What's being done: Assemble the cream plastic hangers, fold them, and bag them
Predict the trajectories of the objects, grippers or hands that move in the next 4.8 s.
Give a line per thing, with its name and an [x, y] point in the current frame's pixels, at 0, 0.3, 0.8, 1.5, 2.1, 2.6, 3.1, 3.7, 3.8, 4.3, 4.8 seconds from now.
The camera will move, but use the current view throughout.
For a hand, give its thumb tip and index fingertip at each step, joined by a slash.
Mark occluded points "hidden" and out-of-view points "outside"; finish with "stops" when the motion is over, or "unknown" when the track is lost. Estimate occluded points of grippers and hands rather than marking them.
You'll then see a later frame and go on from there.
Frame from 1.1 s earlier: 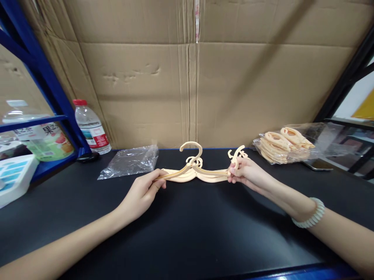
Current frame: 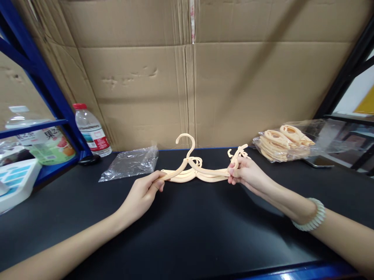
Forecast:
cream plastic hanger: [188, 159] [187, 158] [186, 157] [194, 179] [194, 181] [194, 172] [195, 172] [195, 172] [195, 172] [194, 169] [196, 163]
cream plastic hanger: [196, 176] [196, 176] [196, 176] [196, 176] [196, 176] [196, 176] [196, 176] [196, 176] [196, 176] [194, 166] [197, 161]
cream plastic hanger: [196, 172] [196, 172] [196, 172] [196, 172] [196, 172] [196, 172] [196, 172] [196, 172] [196, 172] [195, 164] [198, 158]
cream hanger end piece: hidden hidden hidden [231, 155] [231, 155] [231, 155] [224, 152] [217, 150] stops
left hand: [163, 179]/[165, 186] [167, 179]/[169, 177] [163, 176]/[162, 176] [166, 186]/[168, 184] [179, 203]/[184, 178] unknown
right hand: [226, 173]/[233, 169] [226, 164]/[233, 165] [237, 151]/[235, 151] [245, 175]/[246, 173] [211, 193]/[212, 170] [213, 174]/[213, 162] [225, 155]/[230, 153] [227, 149]/[217, 145] [223, 150]/[213, 146] [212, 180]/[213, 161] [218, 169]/[215, 158]

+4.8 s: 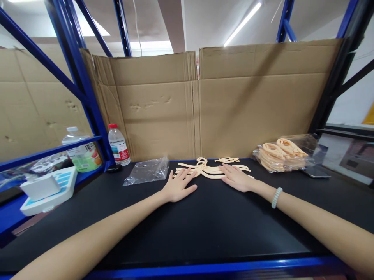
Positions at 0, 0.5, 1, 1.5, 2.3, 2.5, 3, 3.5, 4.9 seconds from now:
cream plastic hanger: [202, 172] [203, 172] [203, 173] [203, 173] [200, 173] [200, 173] [200, 173] [204, 174] [215, 174]
cream hanger end piece: [223, 160] [223, 160] [223, 160] [223, 160] [216, 155] [215, 152] [190, 179] [179, 177] [171, 176]
left hand: [198, 186]/[196, 172] [194, 186]/[196, 173] [156, 172]/[163, 173] [189, 185]/[191, 186] [201, 204]/[204, 206] [203, 194]/[206, 195] [198, 178]/[196, 184] [194, 181]/[190, 183] [182, 179]/[178, 180]
right hand: [221, 177]/[219, 167] [224, 177]/[221, 167] [224, 178]/[219, 172] [230, 166]/[227, 165] [217, 156]/[216, 159] [219, 149]/[216, 149] [199, 181]/[200, 184] [215, 179]/[215, 181] [225, 177]/[224, 177]

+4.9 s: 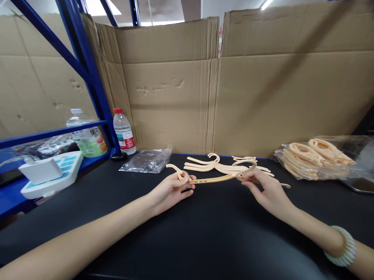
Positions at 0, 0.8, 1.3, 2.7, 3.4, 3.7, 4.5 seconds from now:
cream plastic hanger: [233, 176] [235, 177] [234, 180] [235, 163] [222, 185] stops
cream hanger end piece: [179, 173] [180, 174] [178, 177] [176, 172] [170, 193] [169, 189] [177, 176]
left hand: [191, 178]/[186, 179] [192, 183]/[186, 181] [191, 187]/[182, 182] [190, 178]/[187, 177] [203, 219]/[224, 218] [209, 222]/[221, 207] [207, 226]/[214, 196]
right hand: [245, 180]/[243, 181] [246, 180]/[244, 182] [245, 183]/[243, 186] [243, 178]/[246, 177] [239, 192]/[234, 193] [239, 192]/[234, 193] [245, 192]/[234, 188]

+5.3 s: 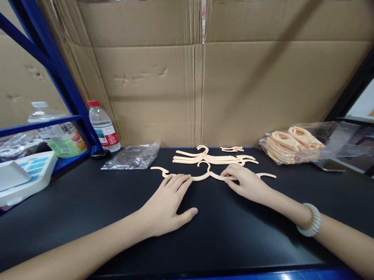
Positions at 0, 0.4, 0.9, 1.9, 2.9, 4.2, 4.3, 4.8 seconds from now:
cream hanger end piece: [162, 170] [163, 171] [160, 174] [156, 180] stops
cream hanger end piece: [233, 150] [233, 150] [233, 150] [233, 150] [233, 150] [234, 149] [233, 149] [207, 150]
left hand: [195, 209]/[196, 181] [192, 202]/[191, 179] [191, 201]/[191, 179] [195, 209]/[204, 190] [196, 212]/[207, 200] [195, 222]/[209, 214] [195, 222]/[210, 216] [197, 196]/[199, 179]
right hand: [229, 179]/[223, 180] [229, 179]/[222, 180] [228, 179]/[223, 180] [222, 184]/[218, 176] [227, 173]/[222, 171] [241, 147]/[238, 150] [240, 146]/[237, 148] [219, 155]/[215, 157]

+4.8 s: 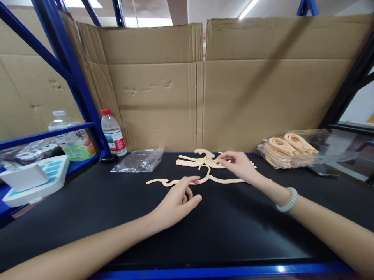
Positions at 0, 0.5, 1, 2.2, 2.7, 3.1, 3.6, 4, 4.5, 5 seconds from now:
cream plastic hanger: [206, 163] [206, 163] [206, 160] [223, 162] [224, 170] [223, 166] [221, 164] [219, 167] [217, 163] [217, 158]
cream hanger end piece: [209, 155] [180, 179] [163, 161] [169, 162] [168, 167] [168, 167] [168, 167] [165, 167] [162, 167] [160, 170]
left hand: [200, 196]/[202, 181] [196, 183]/[192, 191] [181, 167]/[180, 168] [179, 170]/[176, 171] [177, 174]/[172, 174] [177, 173]/[172, 174] [176, 173]/[171, 174] [177, 176]/[170, 177] [178, 175]/[168, 175] [177, 173]/[170, 172]
right hand: [219, 159]/[217, 161] [214, 170]/[214, 172] [220, 166]/[221, 167] [235, 168]/[229, 166] [235, 172]/[229, 170] [234, 172]/[227, 169] [234, 172]/[228, 169] [233, 175]/[226, 172] [233, 175]/[227, 174] [232, 173]/[228, 170]

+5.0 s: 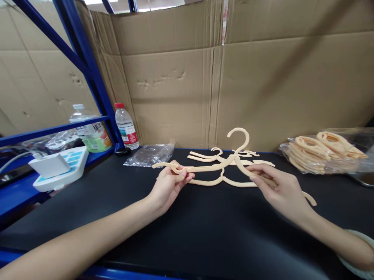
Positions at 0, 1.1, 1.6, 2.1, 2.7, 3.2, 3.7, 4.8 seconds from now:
cream plastic hanger: [235, 157] [223, 176] [224, 174] stops
cream hanger end piece: [170, 166] [172, 179] [174, 175] [176, 173] stops
cream hanger end piece: [248, 154] [248, 154] [248, 154] [248, 154] [248, 154] [248, 154] [250, 152] [202, 182]
left hand: [188, 171]/[181, 170] [209, 217]/[218, 212] [211, 217]/[218, 209] [215, 225]/[220, 204] [213, 220]/[224, 209] [213, 219]/[225, 210] [213, 219]/[224, 212] [209, 184]/[207, 186]
right hand: [252, 176]/[247, 171] [248, 189]/[246, 193] [248, 185]/[240, 180] [249, 183]/[240, 179] [252, 179]/[244, 180] [262, 152]/[260, 154] [257, 155]/[257, 156] [210, 181]/[213, 188]

